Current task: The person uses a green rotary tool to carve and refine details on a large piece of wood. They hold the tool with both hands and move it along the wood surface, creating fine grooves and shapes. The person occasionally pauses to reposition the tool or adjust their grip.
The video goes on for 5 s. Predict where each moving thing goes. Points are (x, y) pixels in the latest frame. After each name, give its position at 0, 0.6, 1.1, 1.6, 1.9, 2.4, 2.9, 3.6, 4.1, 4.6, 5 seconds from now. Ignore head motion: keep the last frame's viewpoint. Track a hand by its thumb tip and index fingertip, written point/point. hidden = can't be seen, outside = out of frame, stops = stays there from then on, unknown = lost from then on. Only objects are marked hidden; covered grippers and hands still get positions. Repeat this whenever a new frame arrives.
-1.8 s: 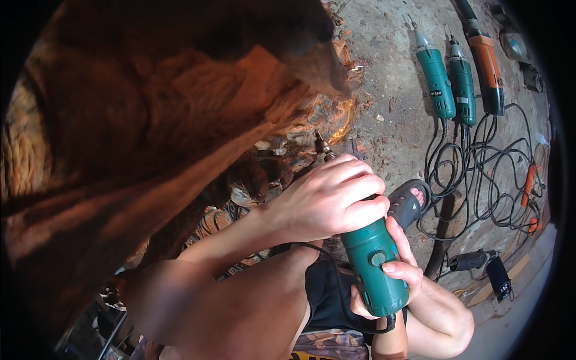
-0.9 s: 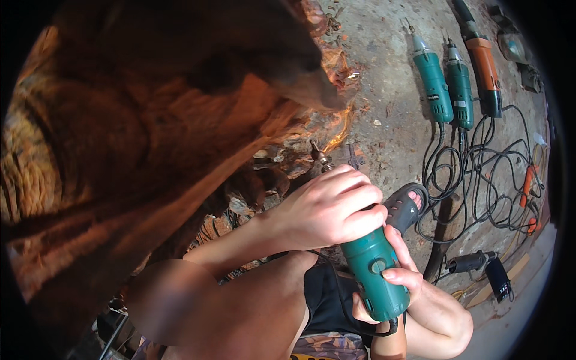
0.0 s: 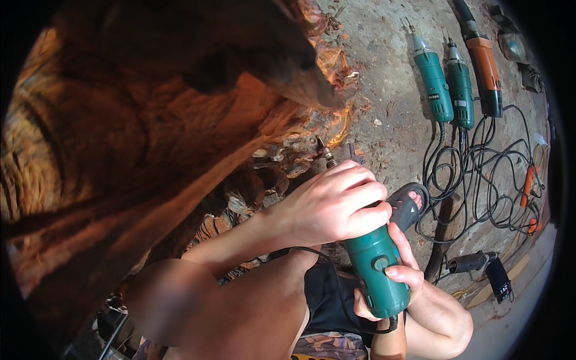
green rotary carving tool: (370, 247) (373, 252) (373, 254) (369, 253) (368, 252) (364, 245) (364, 247) (360, 254) (362, 252) (358, 242) (358, 242)
left hand: (366, 230)/(379, 210) (367, 229)/(381, 214) (367, 232)/(380, 217) (364, 229)/(377, 217) (363, 228)/(375, 214) (360, 224)/(370, 208) (360, 224)/(371, 209) (354, 232)/(371, 217) (356, 229)/(377, 214) (350, 221)/(369, 205) (347, 223)/(366, 207)
right hand: (344, 292)/(385, 269) (348, 294)/(391, 271) (352, 294)/(391, 276) (346, 291)/(382, 277) (344, 289)/(381, 276) (340, 290)/(380, 268) (341, 282)/(378, 270) (341, 293)/(376, 272) (344, 292)/(378, 275) (365, 281)/(368, 264) (365, 281)/(370, 260)

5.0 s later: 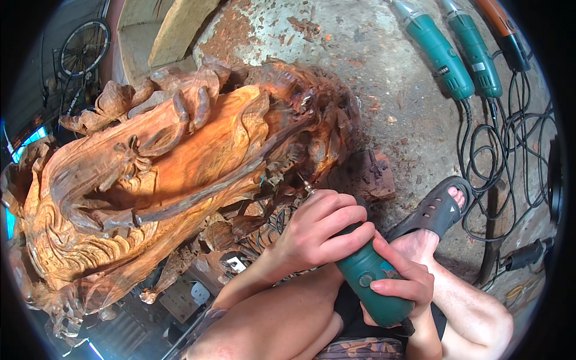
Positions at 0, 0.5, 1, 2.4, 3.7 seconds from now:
green rotary carving tool: (359, 263) (380, 275) (377, 269) (381, 265) (377, 252)
left hand: (354, 242)/(367, 226) (371, 250)/(384, 237) (371, 245)/(379, 235) (370, 244)/(378, 231) (364, 232)/(374, 210)
right hand: (364, 302)/(366, 283) (370, 307)/(397, 296) (367, 313)/(393, 294) (375, 303)/(408, 244) (376, 292)/(395, 273)

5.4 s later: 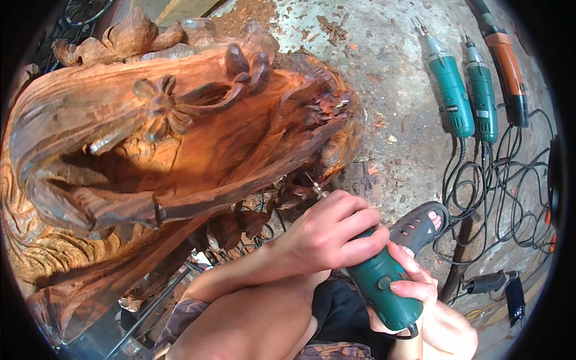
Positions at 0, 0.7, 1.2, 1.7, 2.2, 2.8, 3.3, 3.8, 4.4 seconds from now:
green rotary carving tool: (372, 268) (383, 287) (380, 275) (378, 276) (380, 269) (376, 265) (367, 263) (371, 274) (371, 273)
left hand: (364, 246)/(379, 231) (379, 258)/(392, 250) (375, 253)/(387, 246) (374, 254)/(385, 246) (370, 252)/(386, 242) (366, 247)/(381, 236) (360, 245)/(377, 232) (365, 252)/(381, 242) (368, 252)/(383, 243)
right hand: (363, 289)/(385, 268) (366, 316)/(402, 285) (376, 305)/(399, 247) (359, 310)/(390, 295) (367, 311)/(409, 254) (374, 298)/(401, 242) (353, 301)/(392, 262) (351, 309)/(387, 281) (350, 311)/(384, 288)

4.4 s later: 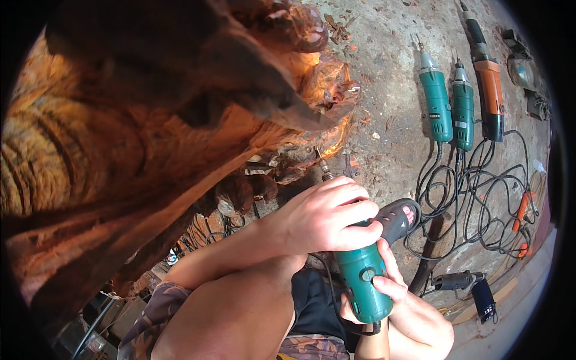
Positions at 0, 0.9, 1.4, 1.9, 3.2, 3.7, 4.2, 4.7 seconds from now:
right hand: (332, 301)/(371, 273) (350, 303)/(385, 251) (344, 300)/(384, 247) (340, 306)/(389, 257) (332, 312)/(380, 261) (333, 305)/(370, 278) (339, 307)/(379, 266) (342, 302)/(387, 249)

